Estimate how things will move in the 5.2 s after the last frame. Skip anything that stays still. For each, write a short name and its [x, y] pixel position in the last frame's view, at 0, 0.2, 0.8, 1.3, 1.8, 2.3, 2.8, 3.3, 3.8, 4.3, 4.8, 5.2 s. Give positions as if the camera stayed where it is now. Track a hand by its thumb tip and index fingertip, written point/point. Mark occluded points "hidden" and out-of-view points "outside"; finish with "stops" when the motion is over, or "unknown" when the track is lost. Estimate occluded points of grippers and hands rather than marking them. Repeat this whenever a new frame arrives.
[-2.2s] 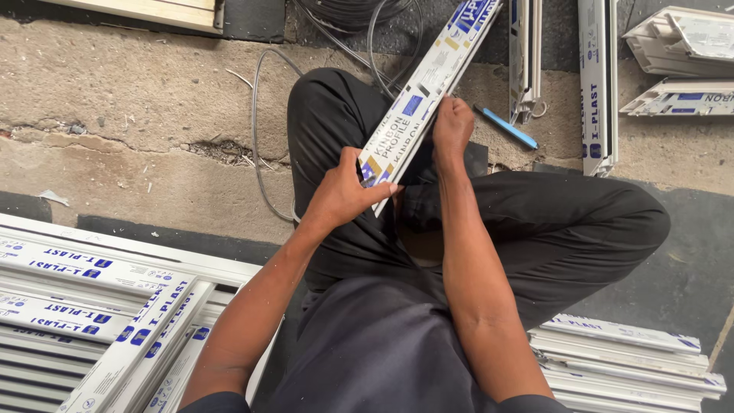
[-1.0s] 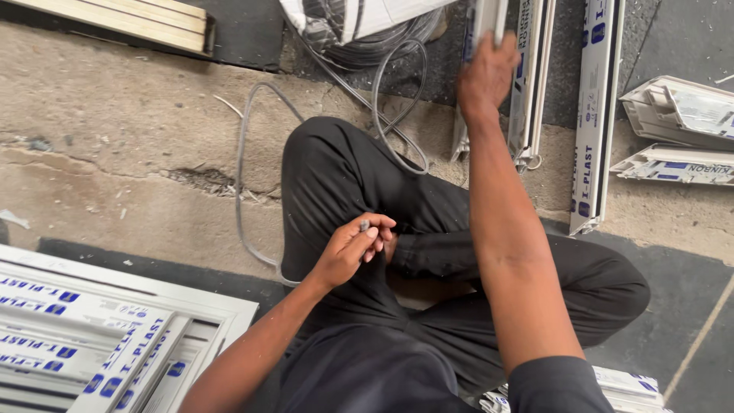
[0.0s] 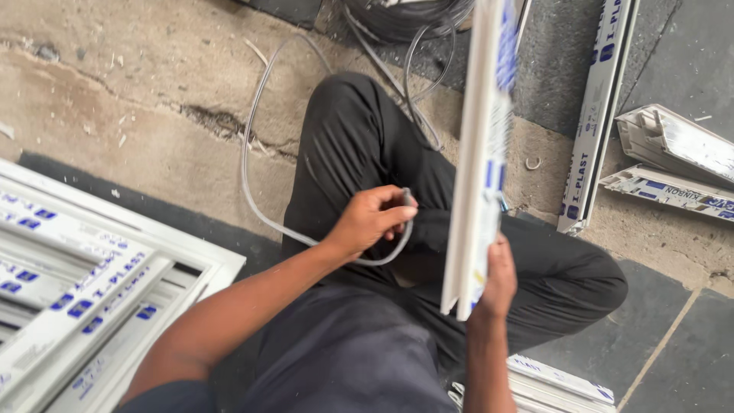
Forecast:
white Kinbon uPVC profile: [484, 149] [460, 181] [470, 185] [470, 209] [478, 212] [485, 215] [485, 212] [479, 203] [475, 202] [475, 201] [461, 176] [498, 181]
grey weather strip: [245, 184] [251, 187] [272, 215] [273, 238] [280, 249] [283, 248] [283, 249] [387, 323] [384, 322] [384, 321] [395, 324] [414, 364]
left hand: [411, 211]/[414, 209] [439, 233]/[438, 232] [474, 315]/[470, 301] [450, 284]/[445, 285] [456, 288]/[457, 286] [462, 289]/[461, 289] [464, 286]/[465, 285] [460, 275]/[467, 276] [457, 274]/[462, 275] [455, 275]/[461, 276] [451, 269]/[448, 277] [446, 311]/[458, 309]
right hand: [495, 242]/[482, 227] [476, 251]/[466, 235] [484, 332]/[483, 324] [464, 347]/[457, 351] [467, 347]/[460, 350] [472, 342]/[464, 346] [471, 339]/[466, 339] [466, 325]/[473, 322] [463, 327]/[468, 324] [459, 318]/[465, 315] [483, 243]/[470, 226] [497, 253]/[491, 228]

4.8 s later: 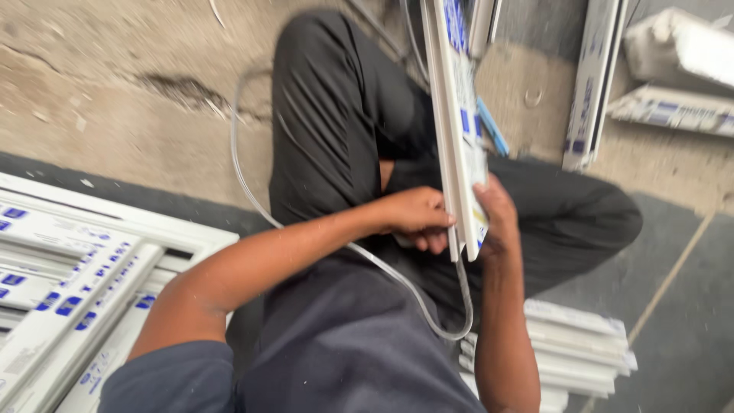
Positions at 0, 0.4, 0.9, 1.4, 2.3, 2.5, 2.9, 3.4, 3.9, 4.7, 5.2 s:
white Kinbon uPVC profile: [456, 120] [501, 122] [558, 122] [558, 123] [601, 135] [603, 121] [623, 98] [581, 52] [520, 46] [488, 63] [488, 48]
grey weather strip: [401, 281] [423, 316] [395, 277] [380, 270] [394, 214] [399, 208] [387, 216] [375, 186] [357, 200] [359, 186] [352, 172]
left hand: [453, 218]/[451, 228] [451, 261]/[464, 256] [475, 200]/[477, 194] [468, 189]/[466, 172] [511, 161]/[486, 166] [525, 147]/[505, 153] [504, 166]/[498, 153] [504, 91]/[493, 94] [450, 101]/[442, 107] [431, 127]/[417, 130] [428, 116]/[414, 112]
right hand: [485, 187]/[471, 171] [501, 196]/[492, 171] [522, 175]/[525, 153] [519, 171]/[527, 153] [541, 175]/[556, 156] [541, 172]/[560, 151] [542, 172]/[560, 144] [510, 124]/[529, 100] [479, 112]/[482, 92] [461, 112]/[455, 98] [454, 82]/[449, 73]

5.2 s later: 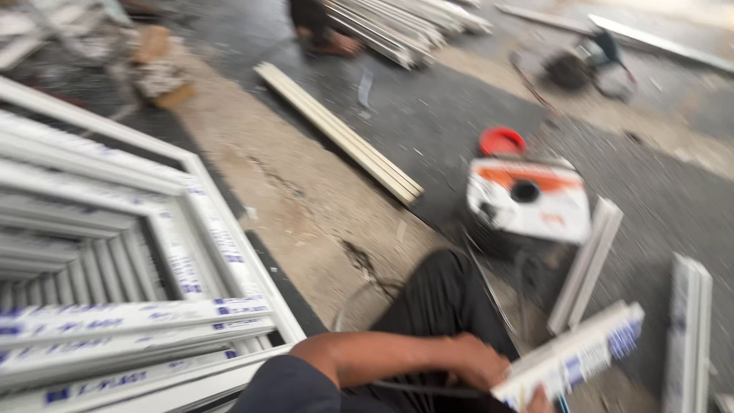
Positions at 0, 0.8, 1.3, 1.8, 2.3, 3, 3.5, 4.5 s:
white Kinbon uPVC profile: [573, 358] [571, 355] [559, 351] [559, 354] [563, 357] [567, 358] [703, 375] outside
grey weather strip: [419, 390] [415, 380] [408, 389] [401, 381] [407, 377] [413, 380] [428, 373] [410, 402]
left hand: [504, 380]/[494, 374] [509, 361]/[504, 365] [490, 373]/[480, 373] [494, 364]/[481, 374] [498, 368]/[488, 366] [503, 379]/[493, 372] [352, 339]/[353, 334] [435, 377]/[485, 388]
right hand: [538, 373]/[536, 364] [536, 377]/[533, 368] [530, 384]/[523, 372] [525, 380]/[522, 371] [529, 385]/[526, 371] [539, 393]/[530, 374] outside/[647, 396] outside

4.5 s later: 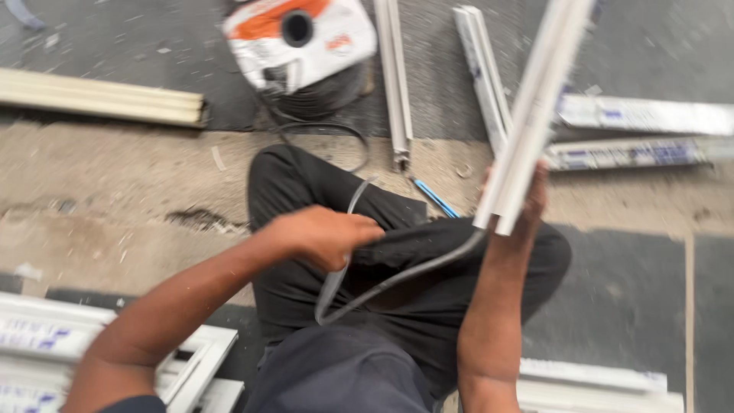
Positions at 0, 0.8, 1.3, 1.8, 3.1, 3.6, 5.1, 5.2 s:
white Kinbon uPVC profile: [533, 109] [419, 149] [415, 159] [416, 162] [418, 167] [413, 158] [423, 165] [424, 167]
grey weather strip: [330, 293] [349, 291] [351, 301] [341, 300] [338, 310] [354, 301] [366, 303] [366, 305]
blue utility knife: [435, 197] [435, 197] [435, 197] [435, 197] [435, 197] [439, 215] [385, 168] [385, 169]
left hand: [335, 259]/[376, 232] [411, 184]/[399, 184] [409, 187]/[403, 195] [405, 196]/[396, 204] [421, 171]/[431, 171] [413, 165]/[432, 166] [420, 169]/[439, 169] [421, 169]/[441, 169]
right hand: [546, 169]/[510, 155] [432, 199]/[429, 185] [425, 205]/[418, 192] [426, 207]/[418, 194] [436, 205]/[415, 202] [445, 211]/[455, 202] [435, 188]/[434, 183] [435, 189]/[434, 186]

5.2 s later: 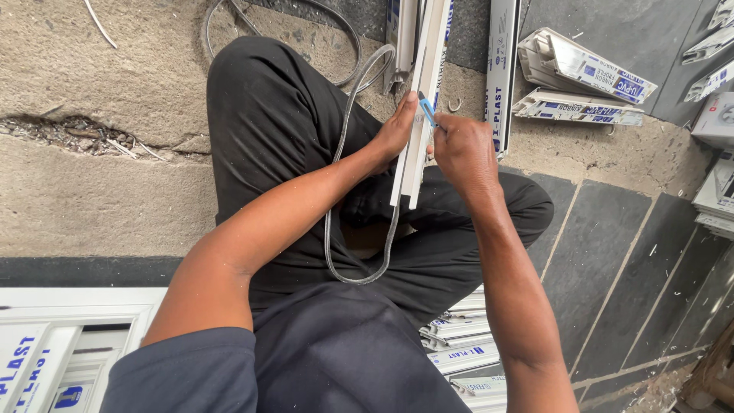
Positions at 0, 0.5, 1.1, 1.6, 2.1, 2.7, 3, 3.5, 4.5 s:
white Kinbon uPVC profile: [424, 92] [426, 91] [424, 91] [421, 94] [415, 95] [400, 116] stops
grey weather strip: [328, 235] [324, 234] [330, 231] [324, 230] [301, 241] [276, 210] [273, 210] [277, 212] [256, 156]
blue utility knife: [429, 112] [431, 90] [436, 40] [437, 22] [457, 109] [388, 224] [369, 223] [366, 221] [402, 234]
left hand: [414, 91]/[421, 88] [417, 91]/[423, 88] [417, 97]/[420, 86] [411, 99]/[421, 99] [396, 121]/[399, 116] [347, 217]/[338, 214] [346, 212]/[338, 215] [342, 212]/[337, 221] [343, 171]/[335, 157]
right hand: [437, 126]/[433, 120] [438, 100]/[434, 93] [445, 46]/[436, 40] [441, 20]/[431, 21] [458, 121]/[459, 96] [390, 238]/[389, 221] [379, 236]/[373, 219] [385, 239]/[369, 217] [405, 245]/[405, 222]

